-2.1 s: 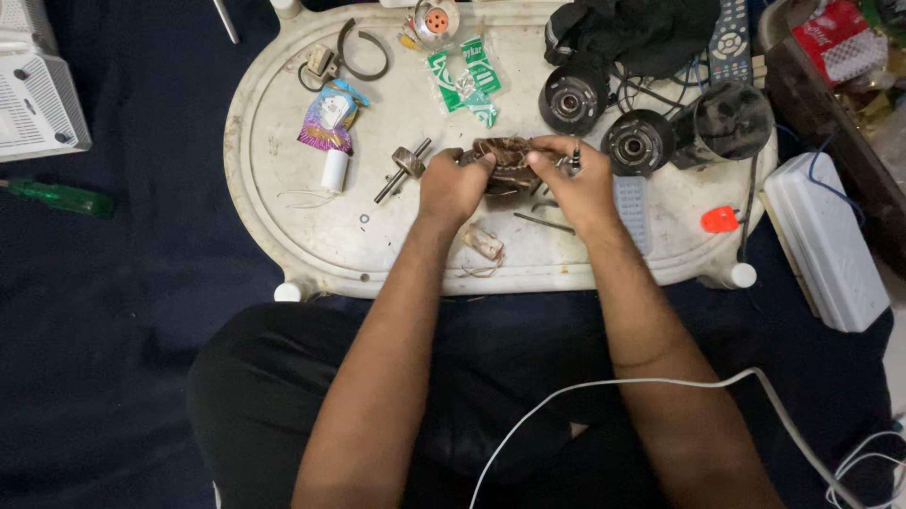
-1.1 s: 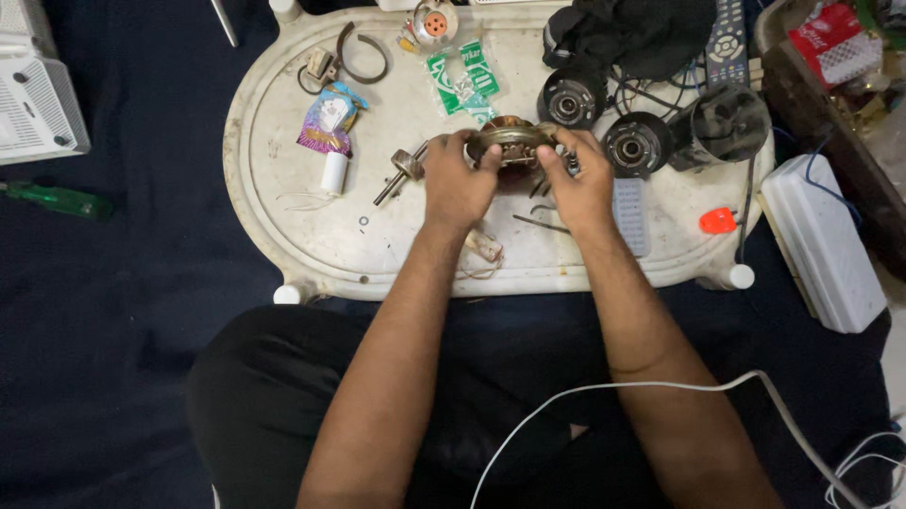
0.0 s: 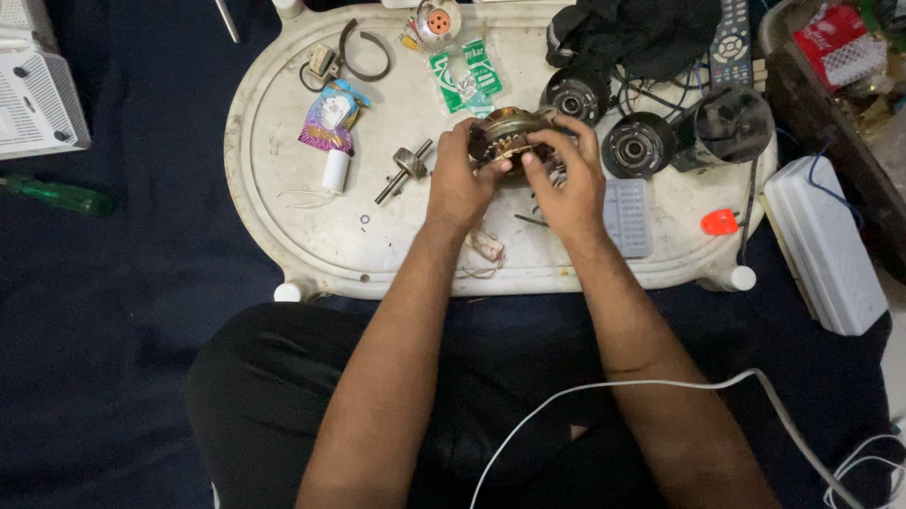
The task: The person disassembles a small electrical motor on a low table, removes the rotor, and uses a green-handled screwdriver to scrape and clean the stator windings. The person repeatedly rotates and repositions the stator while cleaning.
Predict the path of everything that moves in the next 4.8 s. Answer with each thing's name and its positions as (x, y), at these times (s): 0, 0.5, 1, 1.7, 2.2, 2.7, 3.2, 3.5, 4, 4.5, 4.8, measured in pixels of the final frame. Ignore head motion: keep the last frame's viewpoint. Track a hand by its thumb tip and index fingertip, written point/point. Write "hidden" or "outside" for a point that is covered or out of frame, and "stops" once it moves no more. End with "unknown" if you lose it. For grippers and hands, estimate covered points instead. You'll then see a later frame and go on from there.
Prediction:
motor stator with copper windings: (510, 143) (511, 150) (511, 149) (510, 153) (506, 155) (505, 158) (510, 156) (509, 160) (508, 157) (515, 161) (520, 168)
left hand: (508, 167)/(477, 121) (497, 169)/(474, 110) (492, 153)/(483, 135) (484, 161)/(484, 143) (481, 156)/(474, 135) (482, 155)/(478, 130) (494, 157)/(485, 128) (516, 182)/(504, 128) (517, 176)/(507, 130) (525, 188)/(513, 137) (527, 186)/(530, 145)
right hand: (528, 161)/(536, 138) (524, 161)/(535, 140) (511, 164)/(527, 141) (504, 169)/(519, 149) (491, 180)/(512, 152) (514, 168)/(511, 151) (517, 160)/(519, 141) (519, 155)/(524, 142) (518, 156)/(523, 141) (527, 161)/(530, 148) (527, 171)/(543, 156)

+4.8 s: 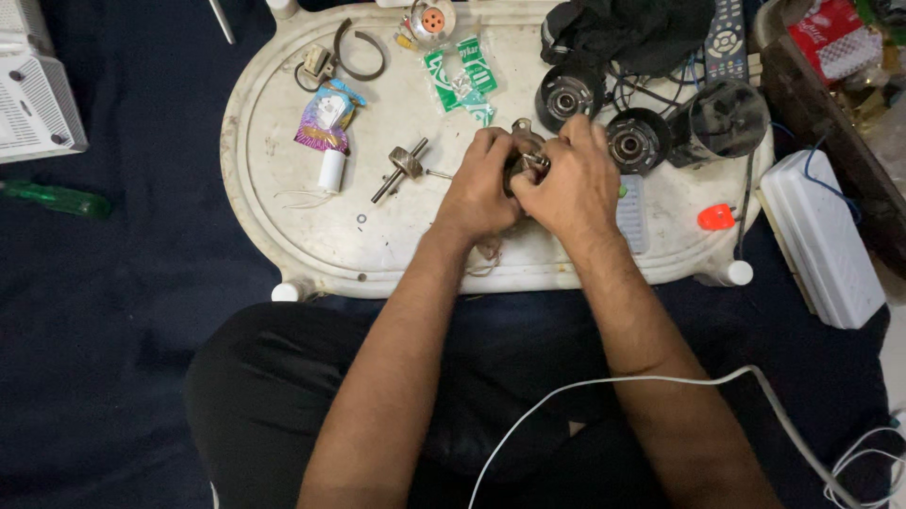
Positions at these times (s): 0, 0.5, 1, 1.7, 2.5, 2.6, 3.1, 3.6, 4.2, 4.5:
motor stator with copper windings: (521, 167) (516, 168) (486, 160) (503, 164) stops
left hand: (528, 185)/(530, 144) (521, 192)/(524, 147) (513, 188)/(490, 132) (512, 160)/(509, 149) (517, 173)/(512, 161) (515, 170)/(511, 160) stops
right hand: (527, 170)/(544, 155) (527, 175)/(543, 163) (554, 155)/(562, 146) (523, 162)/(530, 152) (528, 154)/(531, 144) (530, 155)/(535, 148) (537, 161)/(537, 150) (532, 170)/(542, 161) (543, 158)/(547, 152) (539, 163)/(534, 151)

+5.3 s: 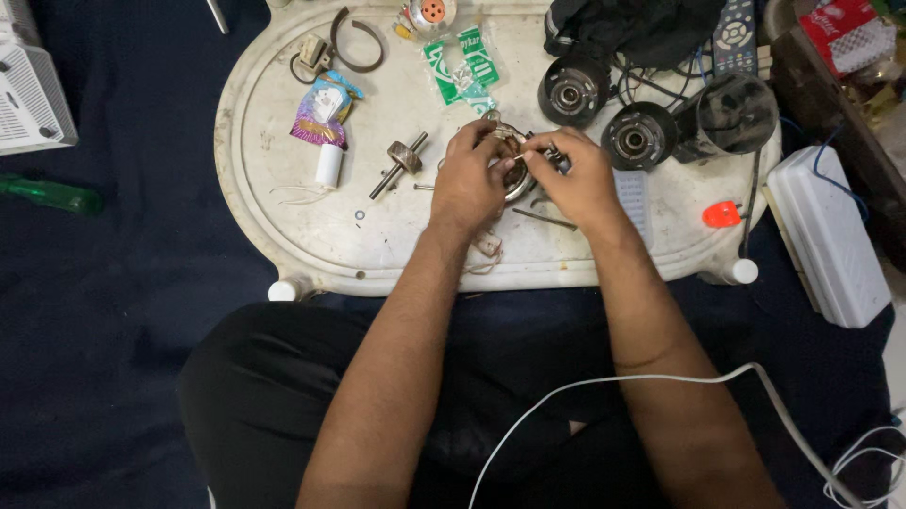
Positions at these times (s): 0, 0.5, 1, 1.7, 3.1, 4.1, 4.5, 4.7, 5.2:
left hand: (510, 165)/(507, 151) (510, 163)/(505, 157) (500, 159)/(500, 152) (504, 157)/(501, 148) (506, 154)/(500, 145) (503, 166)/(491, 124) stops
right hand: (529, 156)/(527, 143) (533, 163)/(533, 151) (552, 147)/(552, 138) (557, 137)/(565, 134) (536, 144)/(537, 139) stops

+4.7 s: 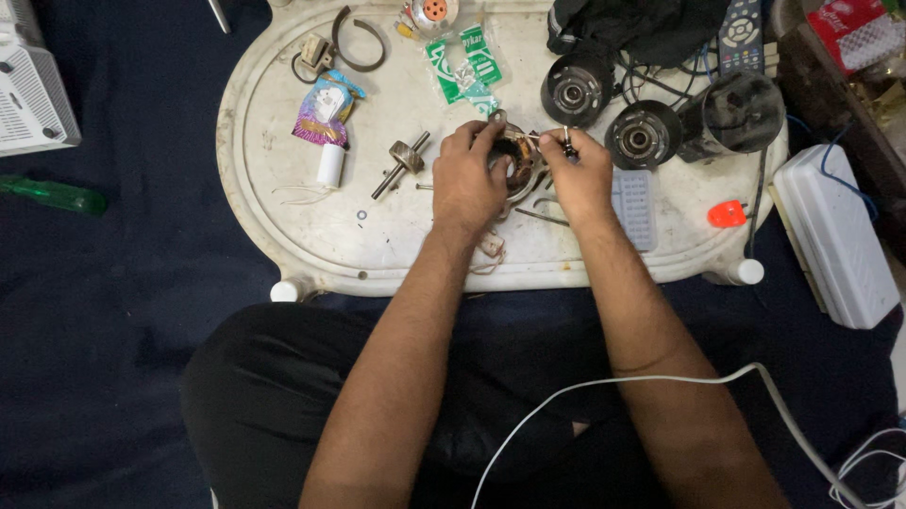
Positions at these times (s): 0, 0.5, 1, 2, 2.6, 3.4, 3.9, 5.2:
left hand: (507, 163)/(499, 122) (507, 163)/(500, 122) (507, 163)/(503, 124) (504, 164)/(505, 124) (505, 163)/(503, 124) (507, 162)/(505, 123) (506, 164)/(507, 127) (528, 192)/(500, 121)
right hand: (544, 140)/(545, 138) (544, 140)/(546, 139) (543, 139)/(546, 135) (539, 144)/(540, 143) (540, 139)/(545, 137) (530, 144)/(537, 138) (528, 142)/(535, 135) (551, 168)/(546, 153)

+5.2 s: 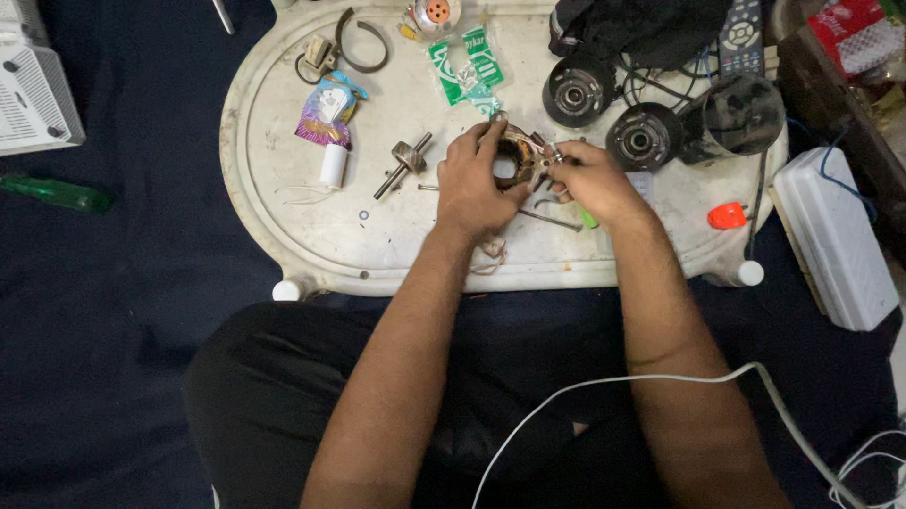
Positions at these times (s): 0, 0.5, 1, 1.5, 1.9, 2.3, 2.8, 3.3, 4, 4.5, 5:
small lime-green screwdriver: (579, 208) (581, 147) (594, 137) (577, 144) (581, 141) (584, 140) (575, 144) (551, 166) (567, 133) (571, 133) (564, 139)
left hand: (528, 192)/(500, 121) (495, 196)/(499, 116) (510, 189)/(496, 116) stops
right hand: (550, 169)/(545, 154) (605, 118)/(583, 99) (560, 130)/(551, 146) (555, 149)/(543, 159) (553, 140)/(550, 155) (557, 138)/(552, 153) (543, 148)/(547, 160) (527, 177)/(525, 167) (555, 143)/(565, 116) (556, 140)/(569, 117) (544, 148)/(561, 125)

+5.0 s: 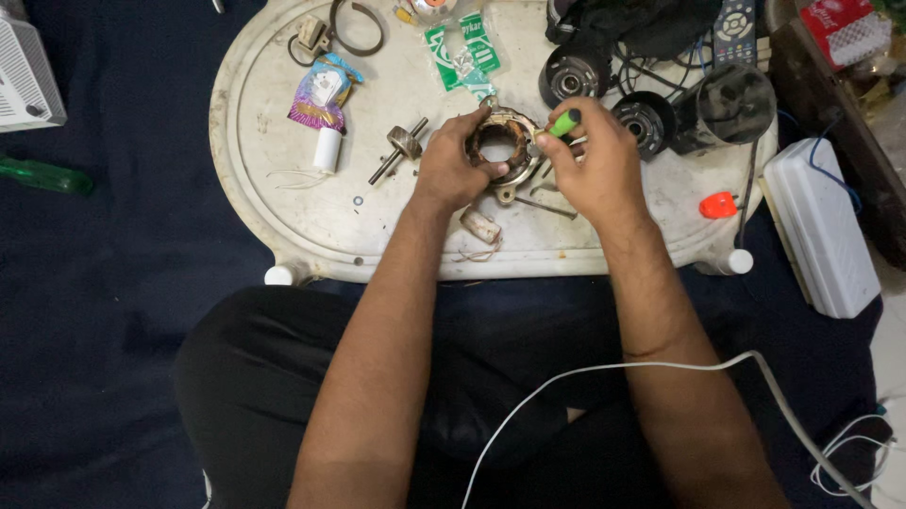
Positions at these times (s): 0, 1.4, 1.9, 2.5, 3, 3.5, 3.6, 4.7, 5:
small lime-green screwdriver: (559, 127) hidden (553, 129) (553, 131) (554, 139) (545, 138) (544, 138) (557, 154) (563, 150)
right hand: (539, 136)/(557, 113) (539, 136)/(537, 114) (554, 122)/(563, 95) (549, 127)/(560, 100) (550, 130)/(565, 112) (548, 137)/(556, 107) (547, 139)/(556, 112) (547, 153)/(565, 124) (543, 148)/(576, 140)

